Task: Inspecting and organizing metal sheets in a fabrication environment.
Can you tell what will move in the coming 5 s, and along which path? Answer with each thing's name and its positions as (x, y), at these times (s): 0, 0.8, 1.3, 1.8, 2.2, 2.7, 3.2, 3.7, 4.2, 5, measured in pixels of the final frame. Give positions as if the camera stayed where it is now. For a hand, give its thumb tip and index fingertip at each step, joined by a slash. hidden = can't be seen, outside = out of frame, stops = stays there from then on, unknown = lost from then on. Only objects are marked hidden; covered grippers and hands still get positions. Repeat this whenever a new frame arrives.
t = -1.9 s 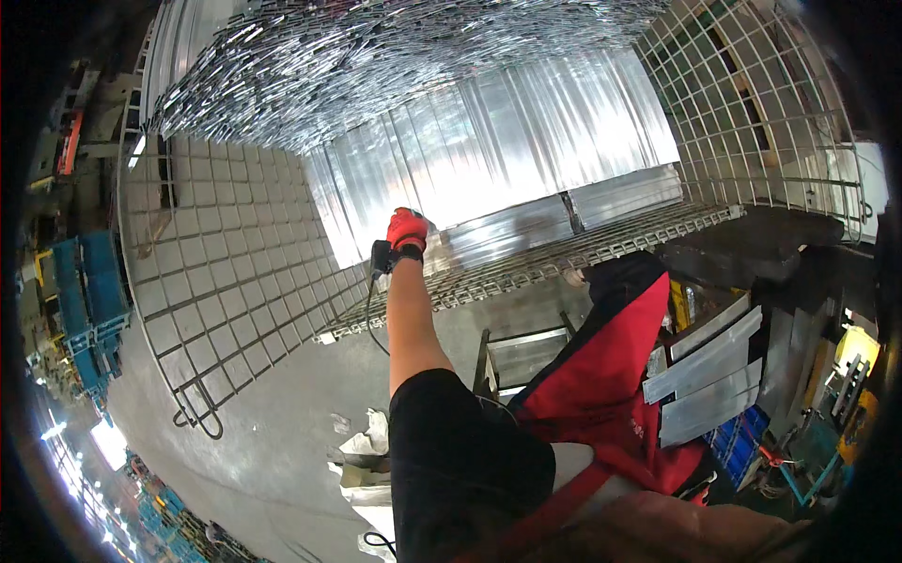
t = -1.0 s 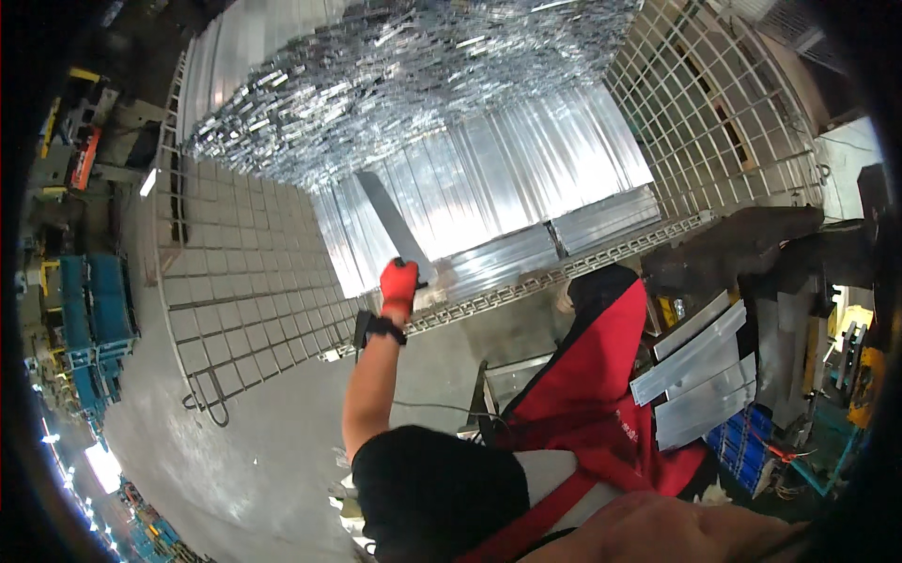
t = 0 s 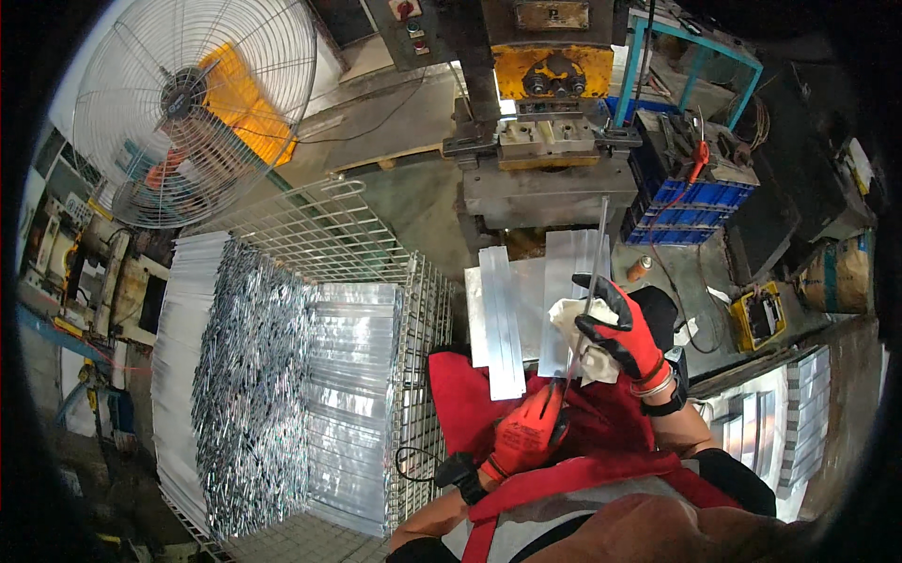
long aluminum strip: (589, 296) (604, 311) (601, 313) (550, 366) (545, 319) (582, 314) (594, 314) (478, 325) (338, 474) hidden
white wiping rag: (582, 335) (565, 352) (565, 354) (556, 311) (591, 296) (593, 386) (596, 390) (614, 316) (679, 269) (759, 318)
left hand: (565, 421)/(555, 383) (584, 435)/(571, 389) (583, 434)/(572, 385) (515, 403)/(538, 374) (547, 407)/(540, 360) (574, 436)/(551, 372) (578, 436)/(554, 370) (507, 428)/(463, 389) (364, 469)/(368, 484) (333, 439)/(318, 437)
right hand: (579, 326)/(584, 282) (600, 362)/(586, 316) (599, 362)/(586, 319) (573, 371)/(545, 337) (610, 316)/(613, 274) (574, 353)/(556, 316) (582, 364)/(563, 321) (614, 316)/(611, 283) (644, 265)/(640, 239) (775, 296)/(772, 279)

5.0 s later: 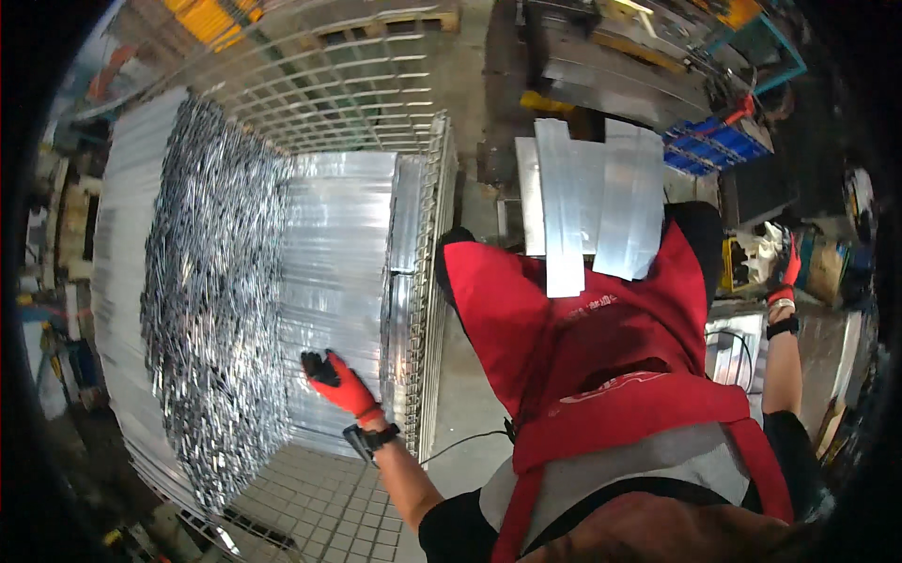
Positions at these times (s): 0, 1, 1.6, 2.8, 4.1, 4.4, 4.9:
white wiping rag: (767, 253) (736, 270) (643, 167) (703, 183) hidden hidden hidden
left hand: (335, 355)/(313, 355) (633, 250)/(624, 224) (635, 179)/(625, 164) (661, 175)/(658, 149) (613, 258)/(591, 204) (604, 259)/(571, 205) (606, 250)/(584, 210)
right hand: (783, 240)/(782, 226) (746, 277)/(742, 260) (701, 200)/(704, 170) (722, 195)/(723, 183) (731, 255)/(734, 244) (673, 222)/(670, 208) (648, 208)/(641, 195)

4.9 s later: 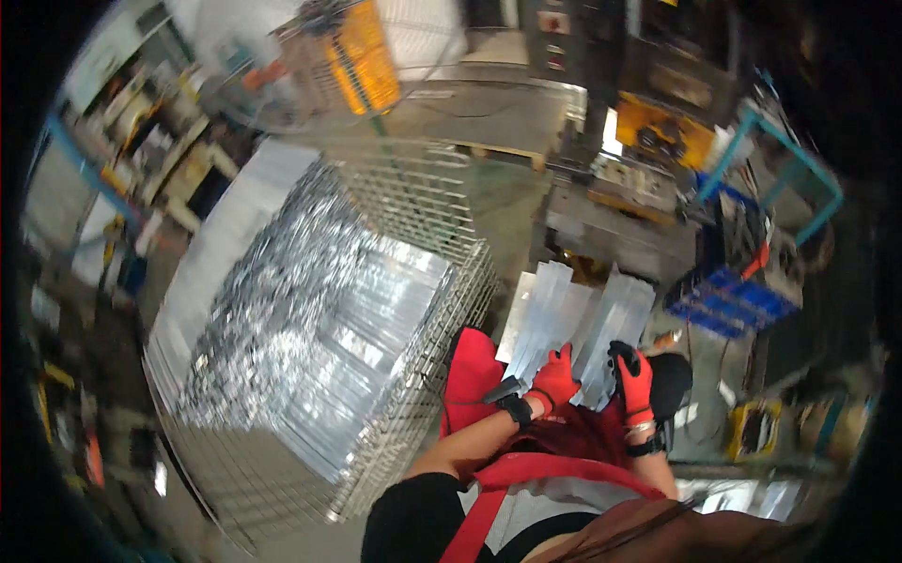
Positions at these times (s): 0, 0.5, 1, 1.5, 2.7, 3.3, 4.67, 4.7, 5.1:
long aluminum strip: (609, 338) (633, 311) (635, 253) (629, 252) (633, 253) (614, 303) (633, 256) stops
left hand: (576, 386)/(569, 346) (607, 365)/(613, 349) (619, 306)/(622, 294) (616, 291)/(622, 294) (614, 297)/(621, 296) (565, 303)/(571, 281) (619, 282)/(623, 290) (618, 280)/(623, 287) (622, 284)/(624, 295)
right hand: (618, 356)/(618, 344) (642, 318)/(639, 300) (644, 252)/(637, 249) (644, 248)/(638, 246) (641, 244)/(642, 256) (633, 316)/(634, 293) (653, 245)/(643, 241) stops

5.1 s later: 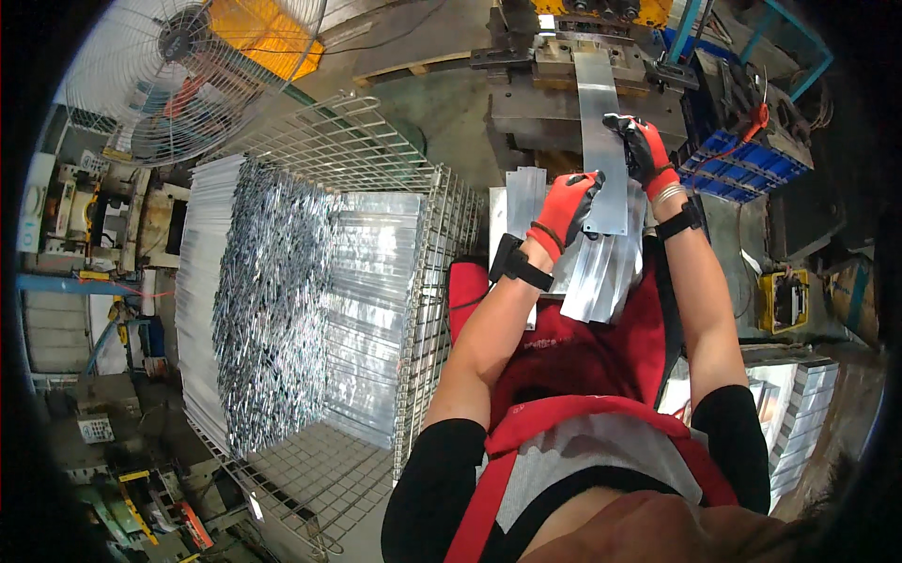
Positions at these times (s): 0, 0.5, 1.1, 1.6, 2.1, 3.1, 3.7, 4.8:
long aluminum strip: (602, 141) (600, 146) (607, 155) (598, 240) (606, 224) (527, 236) (537, 241) hidden
long aluminum strip: hidden hidden hidden hidden hidden hidden (600, 242) (608, 223)
left hand: (594, 180)/(601, 191) (592, 179)/(600, 185) (587, 234)/(593, 232) (572, 292)/(571, 274) (604, 306)/(603, 288) (521, 259)/(514, 263) (602, 308)/(580, 253) (581, 300)/(583, 268)
right hand: (623, 121)/(609, 119) (618, 123)/(607, 121) (617, 176)/(625, 189) (609, 254)/(605, 256) (609, 276)/(601, 258) (684, 259)/(675, 241) (678, 258)/(667, 246) (621, 241)/(615, 225)

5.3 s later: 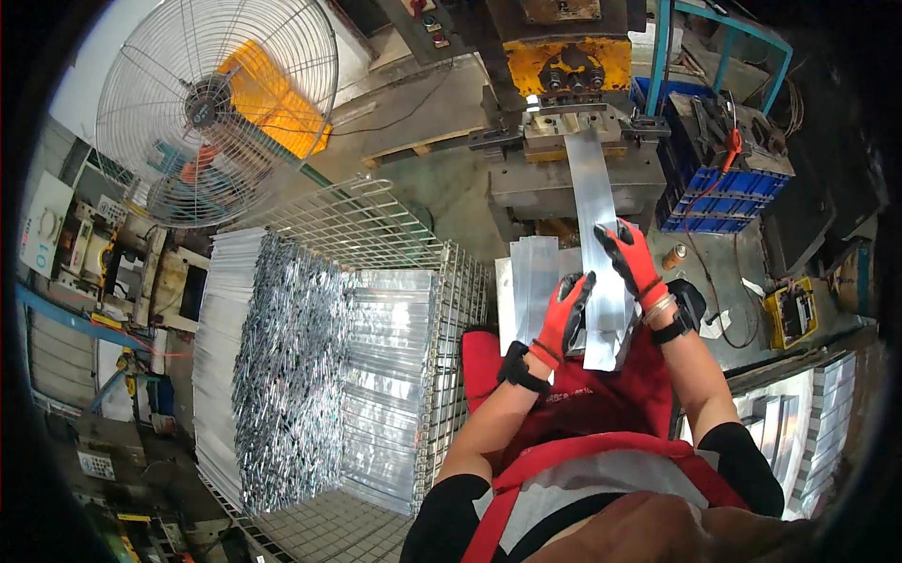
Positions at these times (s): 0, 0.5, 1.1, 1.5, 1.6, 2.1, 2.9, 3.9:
long aluminum strip: (598, 228) (590, 200) (585, 201) (587, 202) (591, 205) (588, 208) (607, 226) (589, 198)
left hand: (584, 280)/(591, 275) (582, 241)/(600, 244) (586, 242)/(598, 240) (588, 241)/(598, 249) (589, 240)/(598, 251) (585, 264)/(592, 259) (563, 280)/(570, 270) (593, 244)/(606, 248)
right hand: (602, 230)/(611, 242) (598, 192)/(593, 194) (597, 193)/(593, 196) (600, 195)/(590, 197) (600, 195)/(594, 198) (601, 203)/(603, 211) (614, 211)/(619, 220) (603, 181)/(592, 182)

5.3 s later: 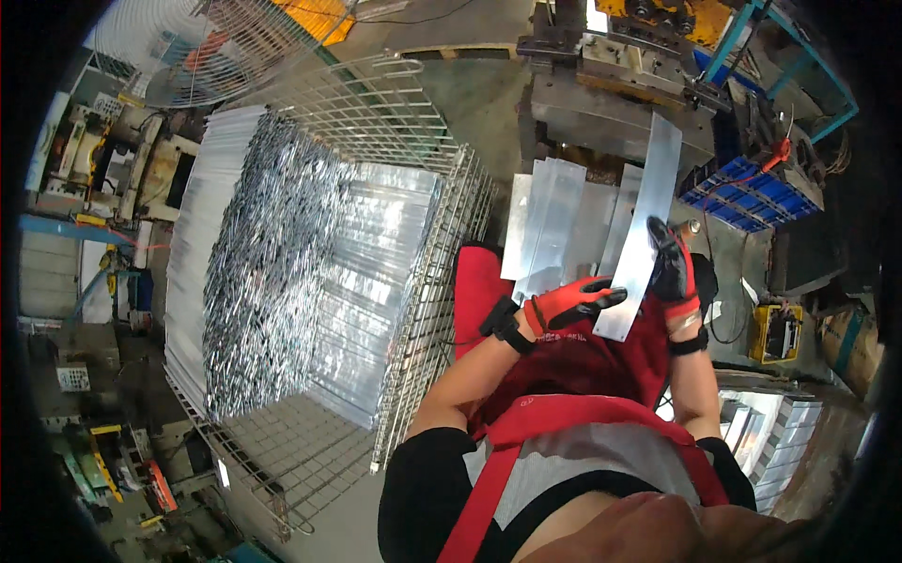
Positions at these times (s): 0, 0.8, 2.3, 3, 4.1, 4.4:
long aluminum strip: (645, 229) (546, 233) hidden hidden hidden hidden
long aluminum strip: hidden hidden (640, 164) (630, 138) (632, 139) (624, 170)
left hand: (604, 304)/(618, 290) (556, 289)/(520, 262) (623, 226)/(625, 206) (626, 201)/(624, 181) (621, 193)/(629, 183) (585, 236)/(575, 233)
right hand: (669, 241)/(651, 219) (699, 262)/(697, 247) (651, 159)/(647, 150) (649, 125)/(640, 123) (646, 126)/(639, 124) (658, 185)/(668, 143)

